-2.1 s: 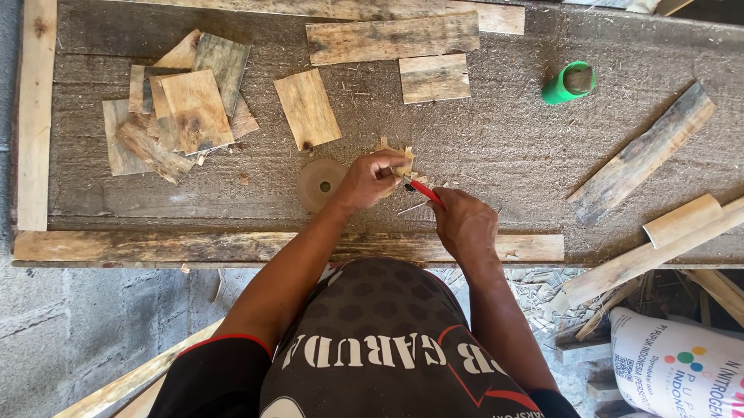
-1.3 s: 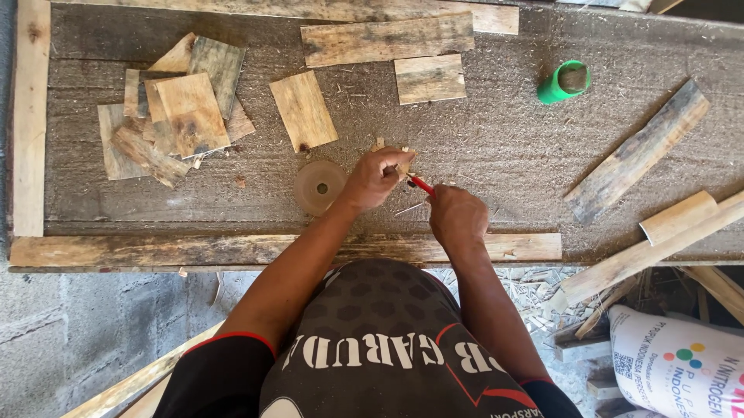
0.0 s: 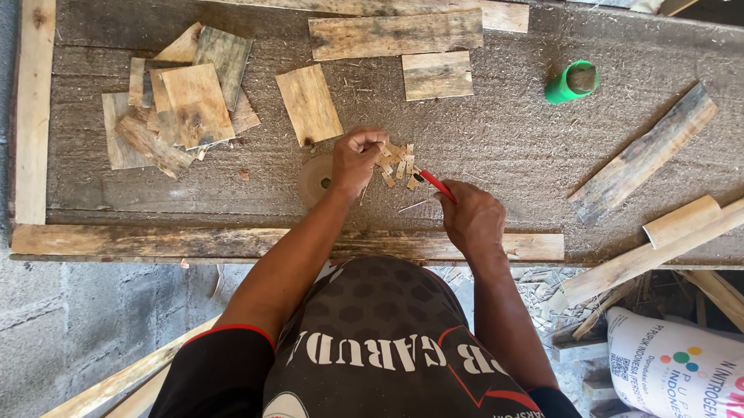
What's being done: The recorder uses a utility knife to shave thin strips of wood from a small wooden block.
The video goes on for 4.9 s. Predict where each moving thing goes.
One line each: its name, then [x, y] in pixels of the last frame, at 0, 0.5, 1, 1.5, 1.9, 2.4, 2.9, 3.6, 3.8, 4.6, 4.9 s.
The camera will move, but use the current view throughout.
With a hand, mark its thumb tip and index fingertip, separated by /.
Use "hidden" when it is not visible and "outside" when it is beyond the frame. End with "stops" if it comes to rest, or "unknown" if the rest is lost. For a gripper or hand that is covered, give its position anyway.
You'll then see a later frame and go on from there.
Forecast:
thin tan flexible strip: [382, 146] [391, 148] [399, 148] [403, 154] [403, 155] [405, 159] [398, 154] [389, 153] [378, 155] [397, 147] [402, 158]
left hand: [383, 145]/[385, 138] [392, 153]/[395, 140] [397, 155]/[399, 150] [397, 162]/[409, 148] [395, 163]/[410, 149] [399, 162]/[413, 147] [400, 157]/[400, 151] [390, 154]/[385, 151] [379, 150]/[383, 143] [396, 150]/[399, 142] [400, 164]/[411, 145]
right hand: [438, 193]/[443, 187] [436, 194]/[442, 188] [435, 192]/[440, 185] [434, 189]/[439, 189] [433, 189]/[437, 187] [430, 189]/[437, 193] [440, 198]/[448, 203] [437, 197]/[444, 192] [437, 197]/[443, 191] stops

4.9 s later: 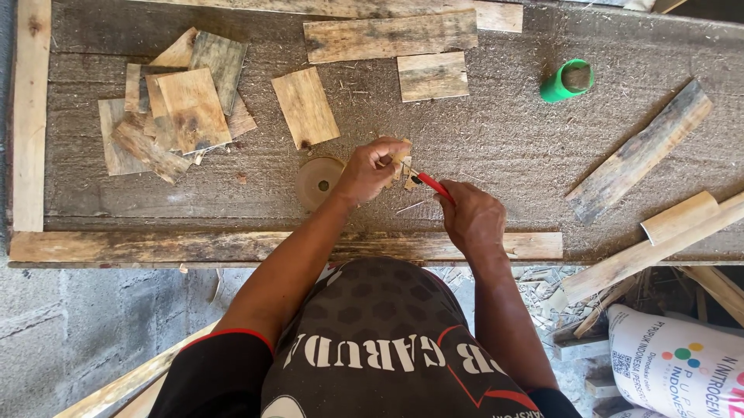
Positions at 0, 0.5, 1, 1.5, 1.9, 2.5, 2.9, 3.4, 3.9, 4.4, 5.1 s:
red utility knife: [434, 185] [431, 185] [430, 185] [421, 181] [438, 185] [438, 185] [429, 185] [423, 183] [423, 181] [419, 176] [444, 185]
thin tan flexible strip: [399, 159] [404, 165] [404, 164] [405, 165] [394, 152] [381, 142] [389, 150] [396, 155] [400, 156] [395, 166] [387, 148]
left hand: [398, 165]/[408, 145] [405, 171]/[417, 154] [402, 170]/[416, 151] [401, 171]/[414, 150] [398, 155]/[399, 144] [379, 147]/[382, 133] [388, 162]/[391, 146] [394, 166]/[401, 148] [397, 167]/[404, 147] [395, 166]/[406, 151] [388, 150]/[391, 137]
right hand: [438, 195]/[442, 185] [434, 194]/[441, 191] [432, 194]/[438, 190] [427, 192]/[437, 197] [443, 198]/[452, 203] [442, 198]/[449, 196] [432, 195]/[436, 185] [426, 194]/[432, 189] [426, 191]/[433, 190] [425, 191]/[435, 195] [446, 194]/[452, 194]

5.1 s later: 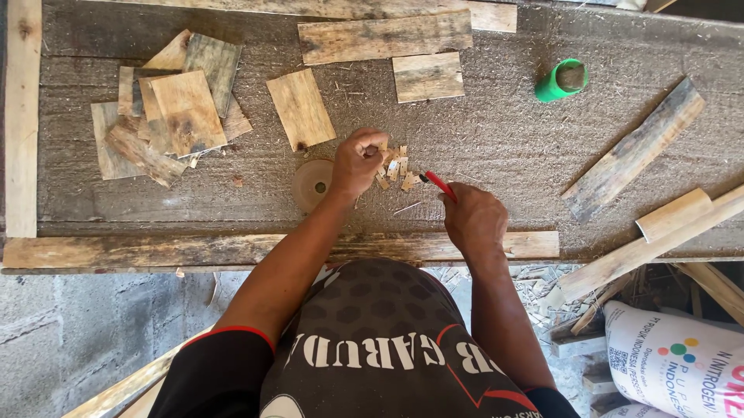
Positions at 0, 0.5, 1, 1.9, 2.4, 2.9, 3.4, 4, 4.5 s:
red utility knife: [441, 185] [427, 184] [425, 185] [423, 179] [440, 183] [434, 182] [427, 183] [423, 182] [420, 180]
thin tan flexible strip: [384, 149] [392, 151] [397, 160] [395, 157] [386, 147] [386, 149] [389, 148] [395, 153] [397, 155]
left hand: [384, 150]/[387, 138] [392, 158]/[395, 149] [395, 167]/[405, 151] [398, 164]/[406, 144] [389, 153]/[392, 137] [388, 151]/[391, 141] [390, 155]/[392, 150] [393, 160]/[402, 145] [394, 164]/[402, 151]
right hand: [442, 194]/[448, 194] [429, 194]/[435, 186] [427, 195]/[433, 190] [428, 191]/[438, 195] [445, 197]/[454, 203] [435, 194]/[441, 186] [429, 193]/[435, 184] [425, 190]/[432, 187] [424, 191]/[431, 191]

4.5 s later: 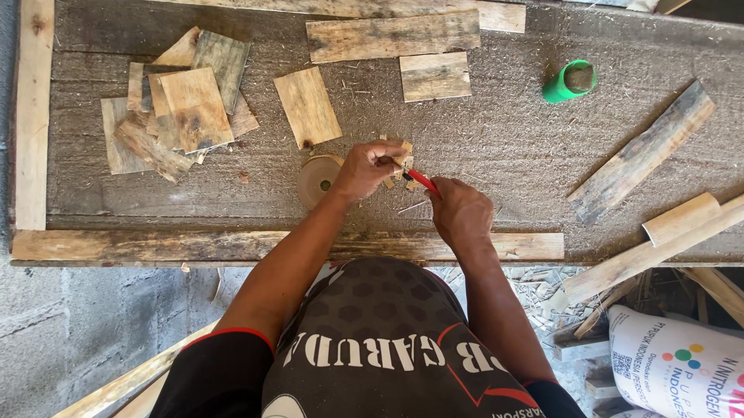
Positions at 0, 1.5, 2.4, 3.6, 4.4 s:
red utility knife: [424, 181] [440, 186] [448, 183] [448, 188] [433, 185]
thin tan flexible strip: [401, 156] [391, 149] [377, 129] [396, 171] [396, 173]
left hand: [398, 164]/[406, 151] [393, 155]/[399, 133] [380, 135]/[374, 116] [399, 161]/[400, 152] [404, 165]/[412, 154]
right hand: [427, 192]/[435, 192] [444, 198]/[452, 202] [447, 194]/[453, 188] [444, 195]/[450, 187] [435, 195]/[442, 189]

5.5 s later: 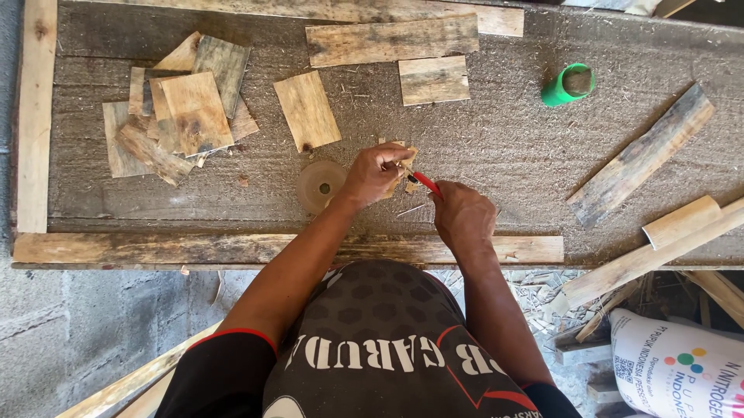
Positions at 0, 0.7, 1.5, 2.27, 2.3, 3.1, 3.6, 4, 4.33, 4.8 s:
red utility knife: [427, 182] [442, 183] [443, 157] [485, 155] [485, 156] [401, 176] [426, 154] [426, 164] [420, 171] [448, 153]
thin tan flexible strip: [399, 173] [392, 158] [407, 191] [370, 207] [370, 207] [362, 192] [389, 208] [357, 171] [385, 177] [401, 179]
left hand: [403, 169]/[414, 156] [397, 158]/[397, 152] [414, 157]/[406, 142] [347, 175]/[337, 161] [347, 183]/[334, 166] [361, 189]/[352, 184] [376, 225]/[372, 226] [372, 177]/[375, 156] [381, 159]/[386, 145] [407, 184]/[400, 189]
right hand: [431, 192]/[438, 196] [447, 199]/[457, 205] [420, 172]/[425, 168] [447, 180]/[455, 171] [447, 181]/[456, 172] [388, 201]/[390, 197] [393, 176]/[409, 169] [398, 185]/[407, 179] [396, 189]/[402, 187] [414, 170]/[427, 166]

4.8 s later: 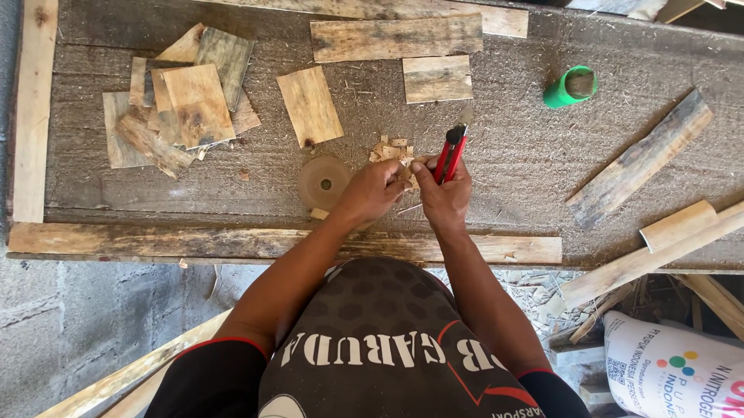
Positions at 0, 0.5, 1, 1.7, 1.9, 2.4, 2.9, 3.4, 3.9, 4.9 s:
red utility knife: [451, 152] [444, 149] [432, 181] [425, 176] [426, 176] [417, 174] [427, 186] [441, 183] [426, 181] [422, 183]
thin tan flexible strip: [403, 176] [391, 206] [382, 189] [381, 193] [380, 194] [373, 197] [380, 191] [391, 183] [387, 189] [390, 189]
left hand: [409, 182]/[402, 187] [405, 181]/[404, 180] [391, 169]/[400, 151] [391, 173]/[407, 152] [391, 172]/[406, 152] [389, 165]/[409, 154] [393, 163]/[407, 147] [396, 161]/[405, 152] [397, 168]/[407, 156] [395, 164]/[411, 147]
right hand: [416, 168]/[430, 165] [413, 165]/[425, 167] [438, 189]/[438, 178] [434, 186]/[433, 174] [435, 186]/[433, 174] [429, 187]/[427, 178] [434, 200]/[439, 196] [447, 195]/[449, 187] [434, 194]/[435, 180] [429, 196]/[434, 190]

